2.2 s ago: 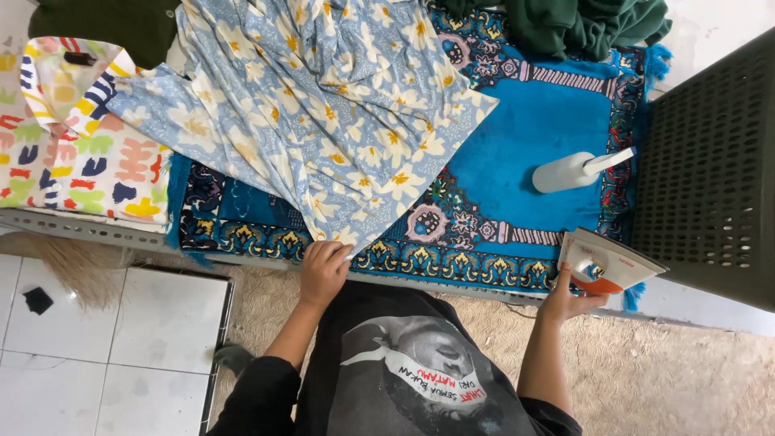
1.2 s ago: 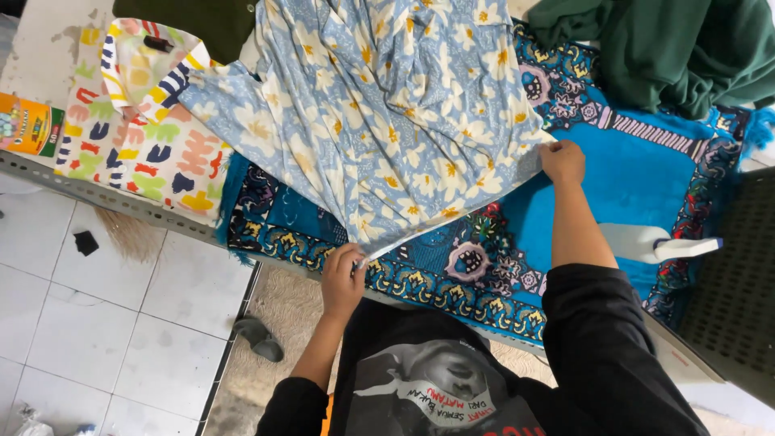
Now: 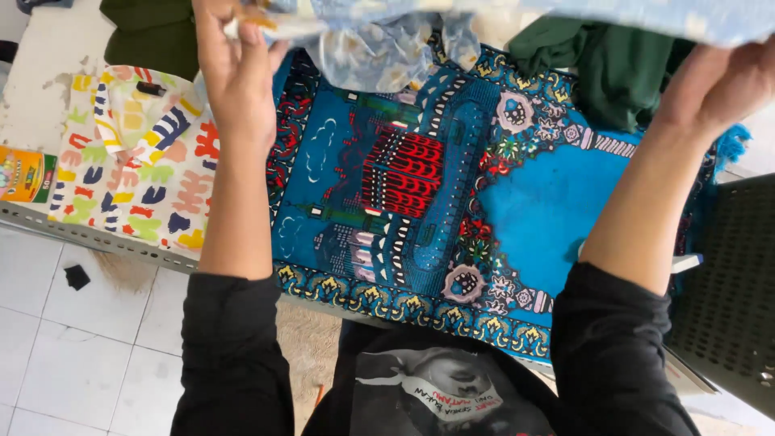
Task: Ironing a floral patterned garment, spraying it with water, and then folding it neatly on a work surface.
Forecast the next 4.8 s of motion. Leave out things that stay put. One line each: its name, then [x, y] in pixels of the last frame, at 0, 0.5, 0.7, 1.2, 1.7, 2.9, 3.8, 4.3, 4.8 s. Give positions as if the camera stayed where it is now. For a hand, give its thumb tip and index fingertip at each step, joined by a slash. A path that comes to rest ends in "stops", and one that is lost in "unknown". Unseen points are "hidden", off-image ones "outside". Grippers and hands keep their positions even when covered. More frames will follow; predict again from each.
light blue floral garment: [400, 30] [435, 156] [442, 184] [437, 211] [439, 212] [440, 204] [437, 208] [435, 206] [432, 204]
left hand: [251, 31]/outside [321, 255]/[316, 261] [325, 274]/[317, 277] [323, 305]/[325, 303] [396, 322]/[405, 304] [386, 292]/[381, 291] [395, 296]/[404, 290] [444, 333]/[457, 303] [444, 332]/[455, 302]
right hand: outside [546, 281]/[545, 279] [563, 295]/[565, 288] [539, 311]/[547, 304] [481, 326]/[479, 305] [499, 296]/[504, 292] [497, 291]/[509, 290] [496, 293]/[509, 293] [530, 296]/[539, 291]

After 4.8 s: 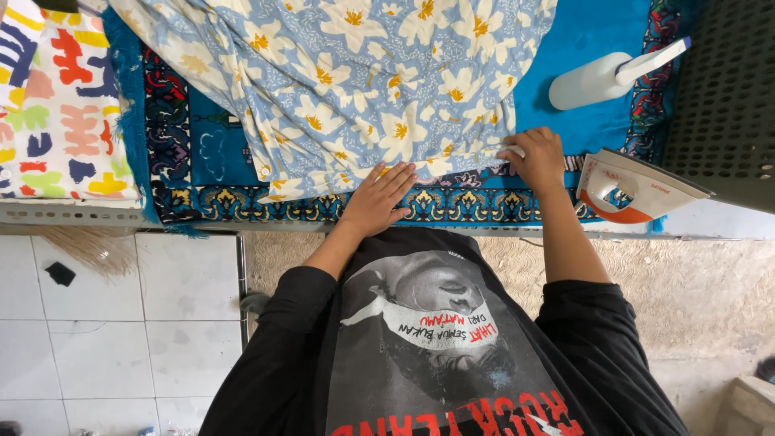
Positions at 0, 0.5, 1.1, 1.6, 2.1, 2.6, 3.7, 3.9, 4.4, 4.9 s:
light blue floral garment: [363, 68] [368, 67] [371, 63] [377, 63] [379, 64] [380, 61] [382, 76] [382, 76] [382, 74] [382, 64]
left hand: [412, 211]/[417, 176] [411, 211]/[417, 175] [411, 211]/[417, 175] [416, 210]/[420, 174] [340, 191]/[324, 180] [278, 185]/[266, 193] [420, 212]/[425, 179] [373, 213]/[380, 183] [301, 188]/[291, 173] [290, 177]/[290, 174]
right hand: [500, 151]/[509, 143] [509, 146]/[525, 136] [451, 185]/[455, 153] [473, 176]/[492, 144] stops

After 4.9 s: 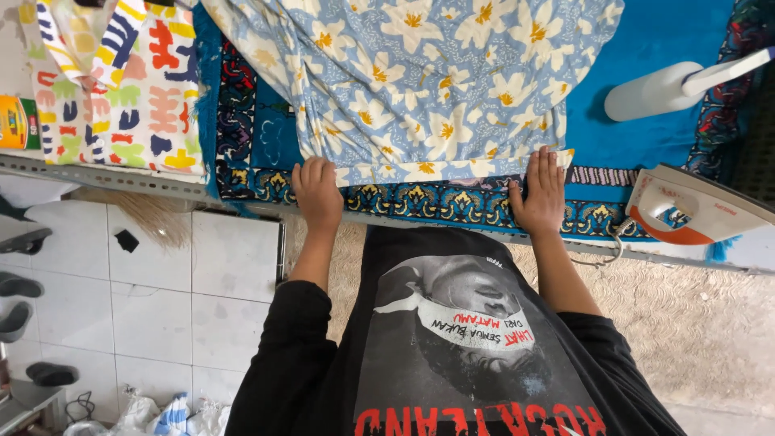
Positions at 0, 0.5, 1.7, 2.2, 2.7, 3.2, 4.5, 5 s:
light blue floral garment: [430, 67] [425, 55] [425, 55] [427, 54] [415, 62] [398, 86] [383, 18] [396, 24]
white spray bottle: [668, 90] [668, 90] [668, 90] [664, 91] [457, 253] [377, 274] [486, 276] [638, 132]
left hand: [333, 168]/[334, 165] [448, 210]/[452, 173] [330, 191]/[321, 165] [324, 176]/[319, 179] [321, 177]/[313, 179] [320, 177]/[314, 177] [316, 178]/[313, 172] [317, 178]/[315, 170]
right hand: [510, 182]/[534, 151] [511, 181]/[535, 149] [691, 37]/outside [691, 53]/[749, 40] [433, 247]/[437, 231] [349, 275]/[359, 266] [492, 260]/[499, 261] [656, 110]/[717, 105]

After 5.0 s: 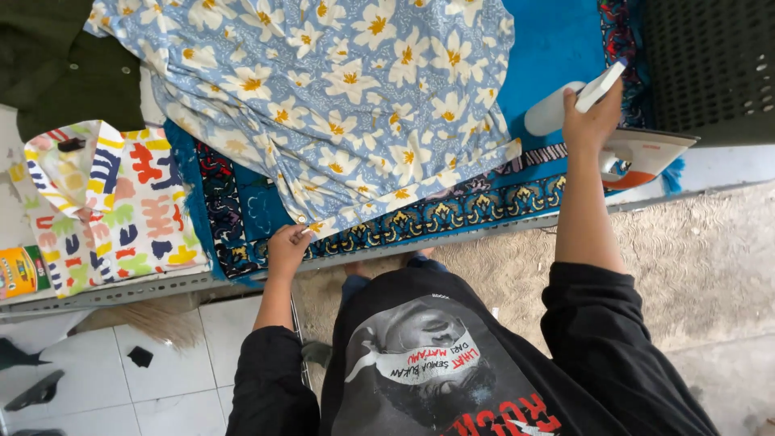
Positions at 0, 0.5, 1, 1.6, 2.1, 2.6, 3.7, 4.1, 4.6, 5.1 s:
light blue floral garment: [339, 85] [346, 82] [352, 87] [340, 92] [312, 102] [300, 103] [285, 103] stops
white and orange iron: [639, 159] [639, 159] [633, 158] [513, 208] [352, 242] [349, 240] [338, 258] [338, 253] [330, 256] [331, 254]
white spray bottle: [567, 107] [570, 89] [570, 89] [570, 89] [570, 89] hidden hidden hidden hidden hidden
left hand: [311, 231]/[307, 225] [314, 230]/[309, 226] [313, 230]/[311, 227] [315, 231]/[310, 228] [310, 232]/[310, 229] [306, 229]/[306, 228] [300, 225]/[281, 204] [290, 221]/[288, 203] [275, 216]/[286, 201] [281, 231]/[286, 208]
right hand: [570, 86]/[613, 68] [554, 125]/[597, 110] [613, 179]/[645, 174] [533, 207]/[527, 209] [348, 239]/[349, 251] [342, 239]/[349, 250] [322, 265]/[341, 273] [321, 256]/[340, 264] [313, 261]/[333, 268] [313, 258]/[334, 268]

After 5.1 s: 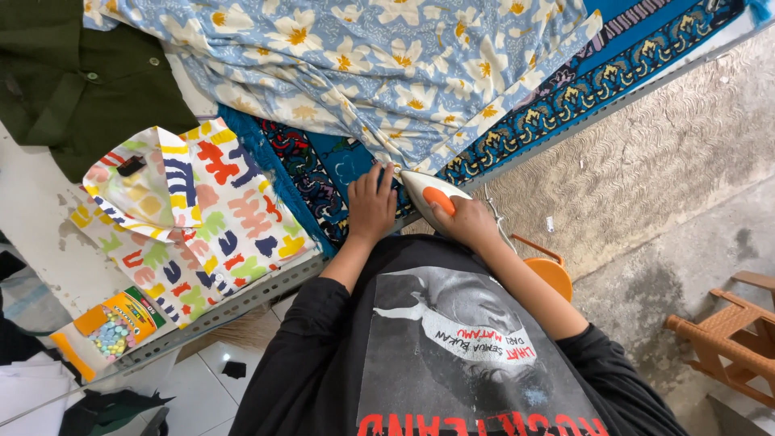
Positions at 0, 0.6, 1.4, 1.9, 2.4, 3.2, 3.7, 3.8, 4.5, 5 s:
white and orange iron: [436, 200] [440, 193] [446, 169] [451, 192] [443, 194] [433, 200] [456, 178] [443, 198] [441, 188] [460, 179]
left hand: [394, 188]/[392, 161] [401, 210]/[403, 183] stops
right hand: [434, 206]/[450, 212] [437, 192]/[454, 202] [441, 157]/[456, 173] [449, 190]/[464, 203] [441, 191]/[453, 209] [432, 198]/[446, 214] [453, 168]/[465, 190] [441, 190]/[455, 210] [436, 183]/[454, 202] [458, 168]/[471, 190]

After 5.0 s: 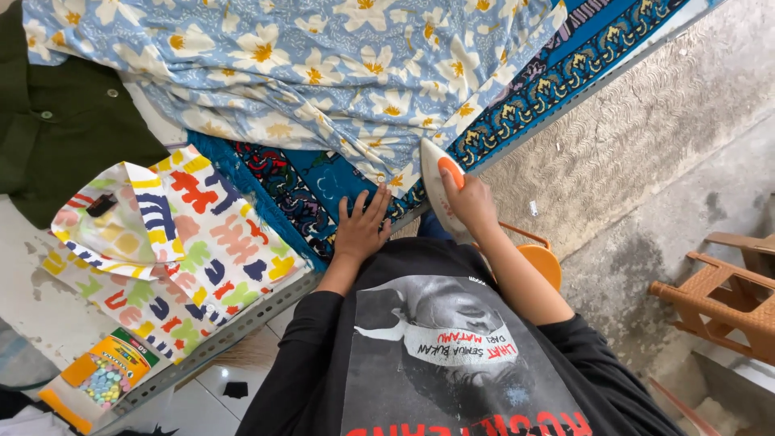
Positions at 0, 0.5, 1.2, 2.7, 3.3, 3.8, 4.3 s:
white and orange iron: [444, 182] [449, 172] [448, 158] [533, 65] [547, 74] [563, 43] [587, 20]
right hand: [441, 171]/[456, 190] [453, 154]/[453, 174] [470, 127]/[449, 159] [559, 24]/[551, 54] [550, 43]/[554, 67] [566, 6]/[566, 43] outside/[603, 5]

